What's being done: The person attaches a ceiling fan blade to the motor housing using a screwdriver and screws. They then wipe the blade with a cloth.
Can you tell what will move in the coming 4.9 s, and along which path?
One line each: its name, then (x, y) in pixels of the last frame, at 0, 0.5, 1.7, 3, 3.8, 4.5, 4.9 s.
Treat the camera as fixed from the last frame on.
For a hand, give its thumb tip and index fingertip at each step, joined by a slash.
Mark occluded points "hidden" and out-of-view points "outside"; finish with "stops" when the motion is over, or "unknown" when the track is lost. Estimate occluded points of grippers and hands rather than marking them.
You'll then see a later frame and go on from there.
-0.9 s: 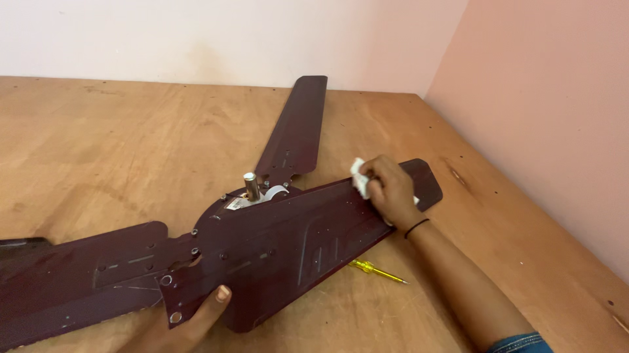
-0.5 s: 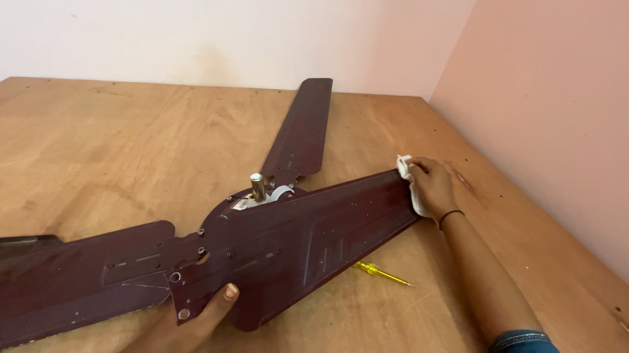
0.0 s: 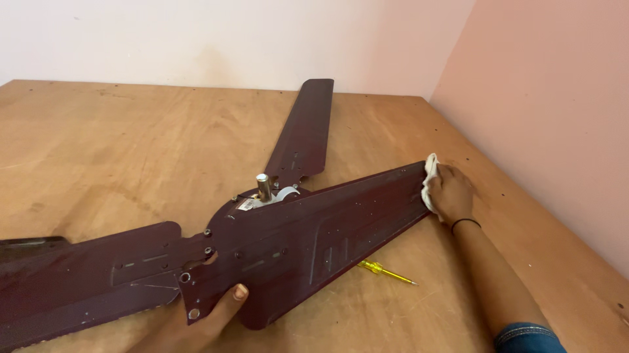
white cloth: (430, 183) (379, 185) (266, 252) (383, 175) (422, 176) (363, 187) (278, 248)
left hand: (243, 289)/(219, 256) (248, 284)/(220, 253) (251, 289)/(241, 265) (254, 281)/(245, 260) (255, 284)/(248, 260) (257, 290)/(243, 268) (254, 299)/(253, 262)
right hand: (434, 178)/(436, 167) (382, 168)/(373, 163) (273, 324)/(262, 249) (380, 169)/(380, 155) (421, 172)/(432, 160) (365, 180)/(359, 164) (297, 266)/(274, 238)

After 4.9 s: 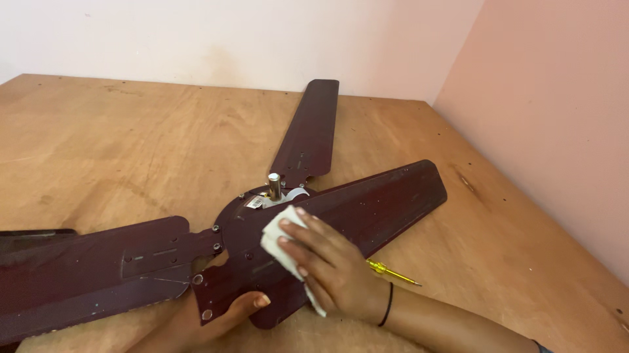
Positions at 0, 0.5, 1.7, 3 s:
white cloth: (287, 247) (223, 271) (324, 211) (429, 182)
left hand: (263, 297)/(261, 261) (244, 310)/(255, 269) (247, 288)/(242, 255) (263, 282)/(257, 260)
right hand: (306, 265)/(283, 237) (239, 311)/(225, 288) (333, 222)/(317, 202) (430, 177)/(434, 164)

